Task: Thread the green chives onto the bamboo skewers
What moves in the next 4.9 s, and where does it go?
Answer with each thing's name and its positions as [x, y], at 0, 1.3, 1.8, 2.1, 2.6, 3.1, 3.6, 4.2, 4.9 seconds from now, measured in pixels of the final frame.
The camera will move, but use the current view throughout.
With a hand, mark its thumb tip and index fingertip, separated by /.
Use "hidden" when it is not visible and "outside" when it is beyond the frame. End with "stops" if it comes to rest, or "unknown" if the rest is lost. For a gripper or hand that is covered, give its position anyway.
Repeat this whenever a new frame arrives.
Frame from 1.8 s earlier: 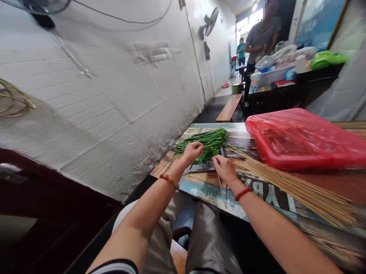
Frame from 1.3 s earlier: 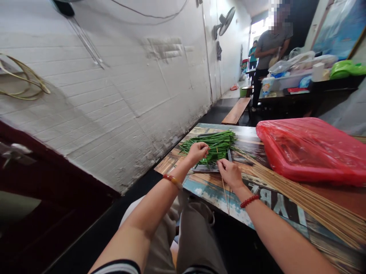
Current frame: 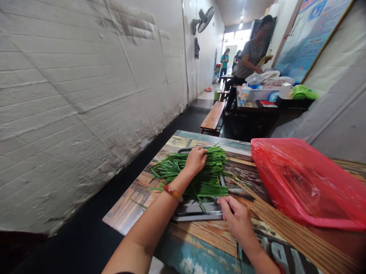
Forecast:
green chive stalk: hidden hidden [199, 177] [202, 179] [203, 181] [203, 181] [203, 180] [204, 180] [207, 187]
left hand: [206, 156]/[209, 154] [205, 175]/[207, 173] [206, 175]/[207, 178] [208, 177]/[212, 175] [211, 181]/[213, 184] [211, 179]/[211, 184] [211, 179]/[212, 183] [212, 181]/[212, 186] [215, 186]/[218, 190]

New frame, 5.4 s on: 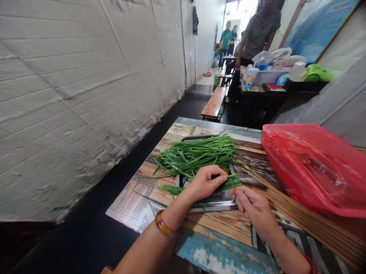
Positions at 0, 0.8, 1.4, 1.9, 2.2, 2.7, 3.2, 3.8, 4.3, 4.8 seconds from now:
green chive stalk: hidden hidden [203, 162] [200, 157] [204, 159] [206, 161] [210, 164] [211, 170] [212, 170] [214, 172]
left hand: [228, 178]/[229, 182] [216, 166]/[219, 170] [206, 163]/[209, 165] [204, 154]/[202, 158] [204, 154]/[201, 155] [209, 159]/[210, 158] [216, 164]/[219, 163] [221, 171]/[222, 173] [220, 170]/[222, 173] [221, 171]/[227, 171]

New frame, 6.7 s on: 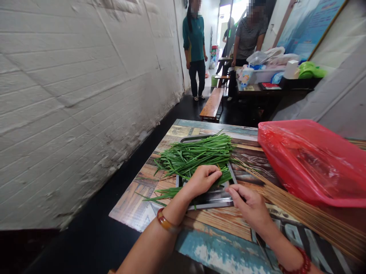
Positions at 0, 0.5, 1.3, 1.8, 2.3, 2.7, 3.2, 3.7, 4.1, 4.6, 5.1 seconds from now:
green chive stalk: hidden hidden [206, 162] [208, 166] [207, 166] [207, 166] [207, 166] [208, 166] [209, 167] [209, 167] [212, 171]
left hand: [222, 173]/[218, 183] [209, 163]/[211, 164] [207, 165]/[211, 165] [215, 166]/[216, 167] [214, 165]/[215, 169] [215, 166]/[216, 169] [215, 166]/[215, 169] [215, 167]/[216, 169] [214, 167]/[217, 169] [215, 167]/[217, 170] [219, 171]/[222, 175]
right hand: [230, 190]/[227, 196] [230, 194]/[231, 203] [230, 193]/[230, 202] [232, 192]/[230, 200] [231, 192]/[227, 198] stops

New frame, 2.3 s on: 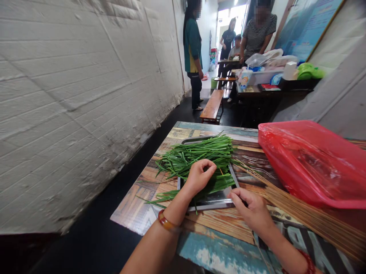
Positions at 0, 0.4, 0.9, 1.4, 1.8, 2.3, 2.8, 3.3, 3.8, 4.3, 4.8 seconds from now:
green chive stalk: [208, 167] [208, 167] [208, 167] [209, 168] [209, 169] [210, 169] [213, 173] [213, 176] [213, 177] hidden hidden
left hand: [215, 167]/[216, 171] [216, 168]/[216, 171] [216, 168]/[216, 171] [215, 169]/[217, 171] [215, 169]/[217, 171] [216, 169]/[218, 172] [220, 173]/[223, 177] [222, 174]/[219, 185] [221, 175]/[217, 185] [210, 166]/[214, 165] [209, 161]/[211, 159]
right hand: [232, 194]/[228, 200] [232, 194]/[228, 200] [232, 195]/[228, 200] [232, 194]/[228, 200] [233, 194]/[228, 201] [233, 192]/[228, 200] [233, 192]/[229, 199] [232, 193]/[226, 196] [229, 195]/[227, 200] [229, 200]/[230, 210] [229, 199]/[228, 206]

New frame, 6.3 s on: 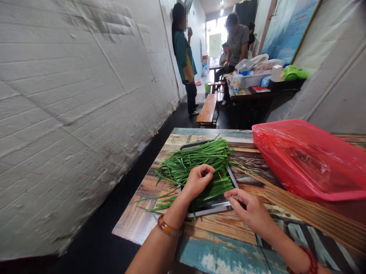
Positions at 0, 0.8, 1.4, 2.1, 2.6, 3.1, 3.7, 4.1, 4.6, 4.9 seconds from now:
green chive stalk: [206, 172] [208, 175] [208, 174] [209, 174] [208, 175] [209, 176] [211, 178] [211, 181] hidden hidden
left hand: [213, 175]/[215, 174] [217, 174]/[218, 177] [215, 174]/[218, 176] [215, 173]/[218, 176] [215, 175]/[217, 177] [215, 175]/[218, 178] [218, 178]/[221, 178] [219, 179]/[219, 188] [207, 169]/[210, 173] [198, 166]/[199, 166]
right hand: [231, 198]/[226, 198] [231, 198]/[226, 200] [231, 197]/[226, 199] [231, 197]/[226, 198] [231, 196]/[226, 198] [231, 196]/[226, 200] [231, 196]/[227, 200] [230, 197]/[226, 199] [230, 198]/[228, 206] [229, 200]/[229, 207]

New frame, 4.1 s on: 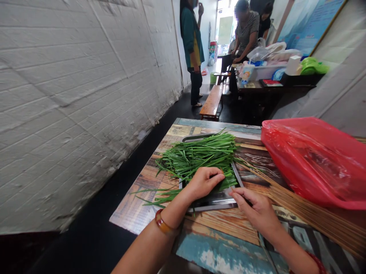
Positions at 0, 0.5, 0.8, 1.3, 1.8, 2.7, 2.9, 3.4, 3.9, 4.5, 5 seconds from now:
green chive stalk: hidden hidden [199, 159] [202, 163] [209, 168] [209, 168] [209, 168] [209, 168] [210, 170] [212, 173] [209, 170]
left hand: [224, 176]/[223, 185] [212, 164]/[214, 168] [201, 159]/[202, 160] [206, 163]/[208, 165] [218, 169]/[218, 173] [218, 169]/[218, 172] [218, 169]/[218, 172] [218, 170]/[219, 173] [217, 170]/[219, 174] [220, 172]/[224, 173] [216, 170]/[217, 177]
right hand: [235, 195]/[229, 197] [234, 196]/[231, 203] [233, 198]/[231, 205] [234, 197]/[231, 204] [234, 197]/[228, 198] [235, 196]/[228, 195] stops

